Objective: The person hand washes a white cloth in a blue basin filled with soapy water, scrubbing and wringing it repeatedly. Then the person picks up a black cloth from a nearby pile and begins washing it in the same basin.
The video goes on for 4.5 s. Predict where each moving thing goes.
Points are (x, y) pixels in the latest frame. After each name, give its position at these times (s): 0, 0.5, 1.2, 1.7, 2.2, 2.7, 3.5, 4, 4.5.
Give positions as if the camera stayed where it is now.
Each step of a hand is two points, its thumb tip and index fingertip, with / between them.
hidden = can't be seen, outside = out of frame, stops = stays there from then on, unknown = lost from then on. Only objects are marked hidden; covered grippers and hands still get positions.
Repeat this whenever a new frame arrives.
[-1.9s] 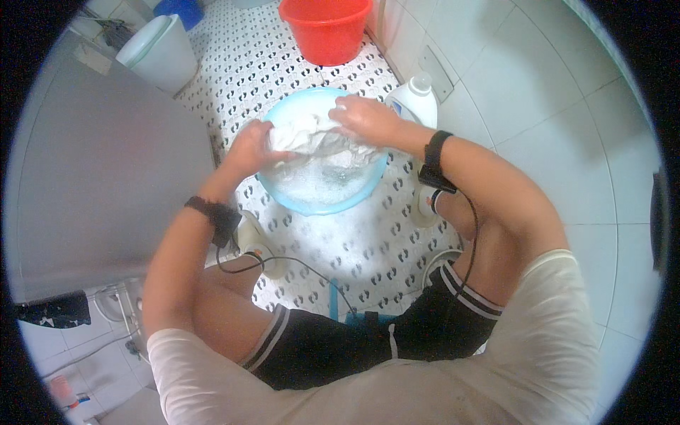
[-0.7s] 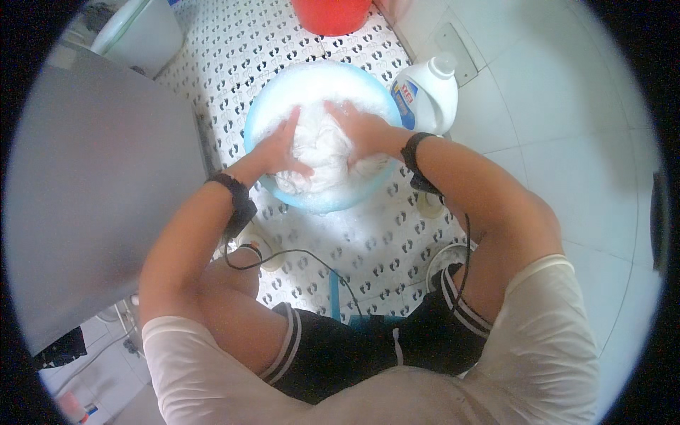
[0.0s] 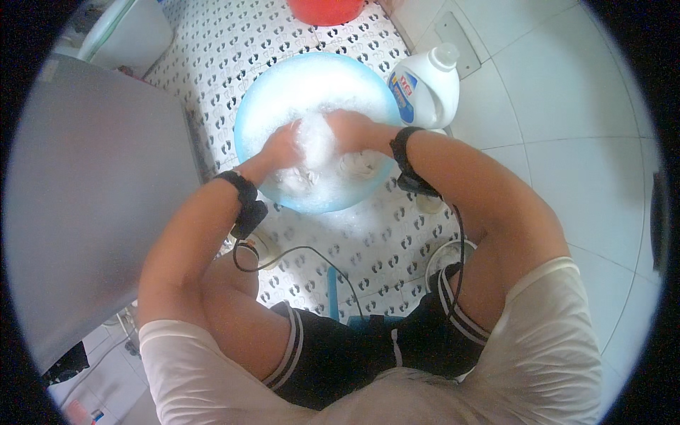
white cloth: (316, 147) (316, 146) (320, 138) (311, 137) (306, 111) (307, 129) (315, 155) (313, 142) (309, 142)
left hand: (299, 150)/(300, 118) (303, 143)/(300, 123) (312, 146)/(296, 112) (278, 128)/(268, 110) (259, 97)/(249, 76) (270, 146)/(262, 117) (297, 184)/(287, 115) (308, 170)/(281, 105) (301, 150)/(300, 123)
right hand: (326, 154)/(323, 132) (324, 148)/(323, 134) (334, 146)/(327, 120) (356, 138)/(348, 117) (349, 85)/(341, 63) (358, 118)/(345, 100) (361, 170)/(327, 115) (339, 164)/(313, 98) (318, 147)/(308, 109)

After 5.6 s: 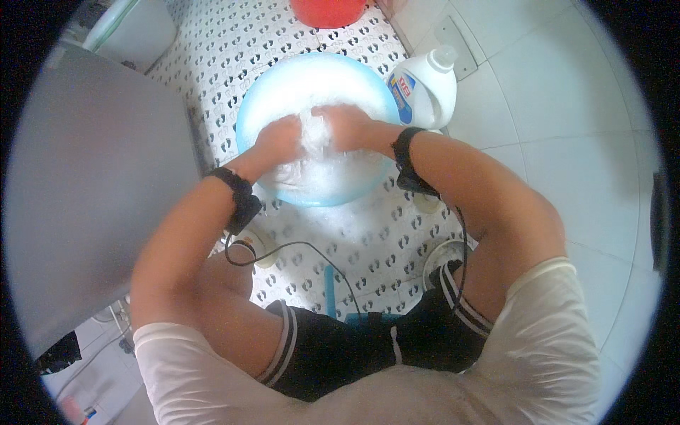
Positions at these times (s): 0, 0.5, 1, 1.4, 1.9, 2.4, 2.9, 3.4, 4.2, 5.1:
white cloth: (316, 142) (316, 147) (317, 127) (315, 97) (321, 89) (321, 139) (326, 150) (321, 139) (321, 143) (312, 150)
left hand: (302, 148)/(298, 129) (300, 148)/(281, 125) (284, 122)/(270, 101) (269, 86)/(263, 74) (265, 76)/(253, 63) (299, 161)/(293, 129) (301, 185)/(302, 114) (300, 165)/(287, 101) (310, 147)/(308, 120) (298, 142)/(293, 134)
right hand: (325, 151)/(313, 117) (330, 129)/(342, 103) (350, 101)/(347, 77) (342, 60)/(340, 47) (341, 52)/(337, 35) (357, 151)/(357, 135) (366, 170)/(341, 104) (353, 158)/(335, 89) (337, 145)/(333, 125) (324, 140)/(324, 132)

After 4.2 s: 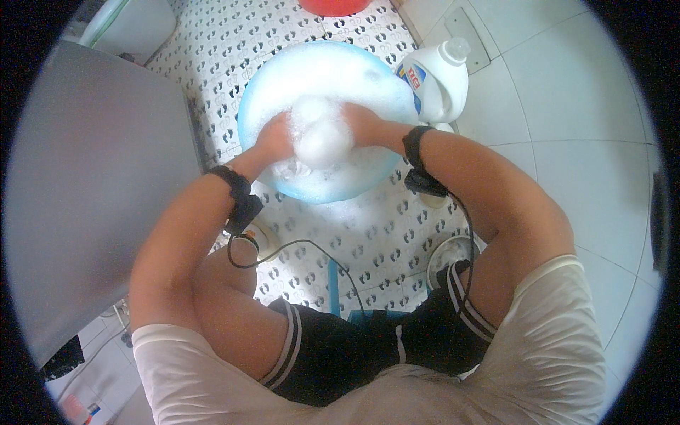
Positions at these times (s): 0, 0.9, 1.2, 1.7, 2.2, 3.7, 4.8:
white cloth: (321, 137) (312, 144) (315, 141) (319, 134) (311, 145) (312, 62) (322, 136)
left hand: (309, 141)/(307, 113) (297, 137)/(291, 127) (300, 147)/(292, 128) (292, 136)/(264, 118) (283, 109)/(281, 105) (230, 35)/(228, 29) (308, 160)/(293, 118)
right hand: (337, 138)/(333, 117) (324, 134)/(323, 126) (333, 133)/(330, 115) (352, 114)/(354, 84) (345, 109)/(348, 91) outside (355, 146)/(345, 98)

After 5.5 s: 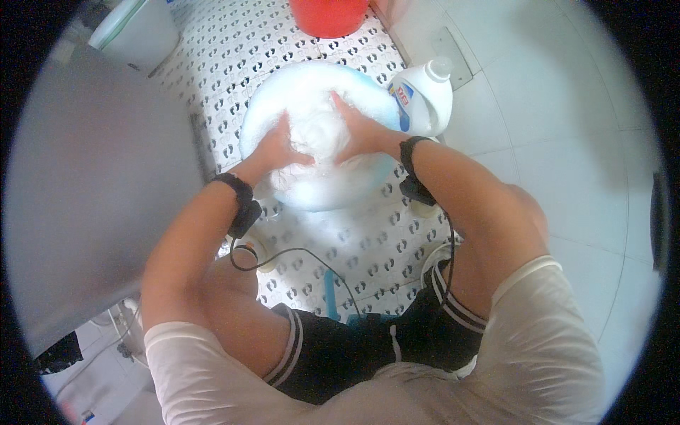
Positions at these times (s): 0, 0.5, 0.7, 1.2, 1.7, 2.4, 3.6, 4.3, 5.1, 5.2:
white cloth: (317, 137) (316, 144) (314, 143) (314, 149) (313, 148) (307, 149) (307, 148) (317, 157) (310, 154) (311, 153)
left hand: (310, 162)/(283, 110) (315, 158)/(311, 134) (301, 153)/(297, 136) (313, 156)/(303, 145) (310, 160)/(305, 143) (274, 143)/(260, 132) (283, 138)/(281, 129) (298, 182)/(285, 120) (294, 166)/(286, 127) (296, 163)/(293, 134)
right hand: (338, 163)/(334, 91) (328, 156)/(318, 127) (323, 158)/(321, 132) (319, 155)/(322, 141) (326, 157)/(328, 137) (345, 119)/(347, 105) (319, 127)/(332, 124) (346, 168)/(340, 108) (333, 158)/(322, 116) (330, 154)/(319, 119)

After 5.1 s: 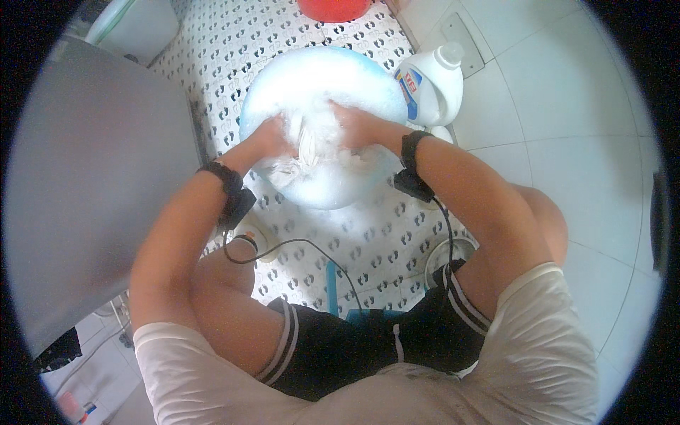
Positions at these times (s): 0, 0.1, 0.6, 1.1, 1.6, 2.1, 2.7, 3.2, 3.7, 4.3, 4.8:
white cloth: (312, 141) (313, 140) (313, 146) (308, 146) (303, 143) (302, 93) (314, 128) (316, 136) (315, 136) (320, 146) (318, 153)
left hand: (295, 154)/(287, 113) (298, 150)/(295, 120) (295, 144)/(298, 130) (294, 148)/(293, 135) (289, 141)/(284, 119) (278, 101)/(268, 77) (282, 116)/(275, 106) (292, 148)/(280, 90) (299, 148)/(281, 86) (310, 136)/(312, 105) (306, 140)/(305, 120)
right hand: (336, 146)/(325, 102) (333, 142)/(322, 105) (328, 147)/(319, 134) (326, 151)/(326, 136) (322, 137)/(318, 111) (318, 88)/(322, 41) (334, 105)/(366, 112) (351, 144)/(333, 88) (338, 146)/(329, 76) (321, 137)/(314, 121) (315, 146)/(317, 129)

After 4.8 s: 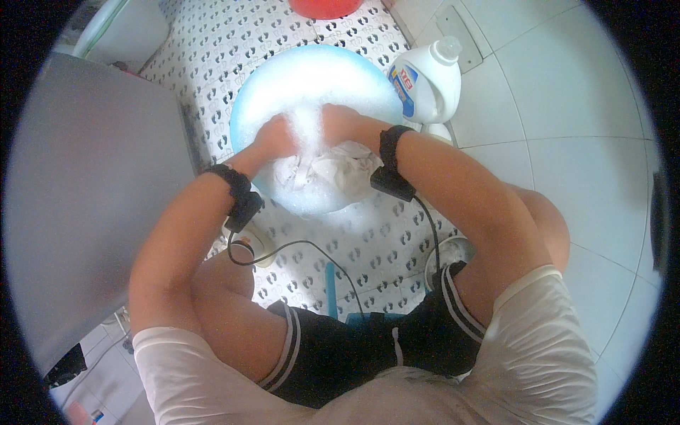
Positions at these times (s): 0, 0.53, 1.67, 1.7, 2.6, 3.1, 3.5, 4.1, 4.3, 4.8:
white cloth: (314, 154) (312, 143) (301, 119) (301, 121) (318, 144) (311, 133) (310, 137) stops
left hand: (302, 141)/(301, 121) (298, 139)/(297, 110) (266, 128)/(256, 98) (268, 131)/(259, 101) (302, 172)/(279, 107) (298, 155)/(272, 98) (297, 146)/(292, 117) (302, 143)/(295, 127) (301, 145)/(296, 133) (306, 146)/(296, 125)
right hand: (312, 148)/(314, 130) (329, 128)/(332, 104) (334, 109)/(329, 84) (336, 114)/(331, 90) (352, 160)/(330, 87) (337, 154)/(332, 82) (330, 144)/(325, 119) (326, 145)/(324, 131) (328, 147)/(327, 134) (328, 140)/(325, 125)

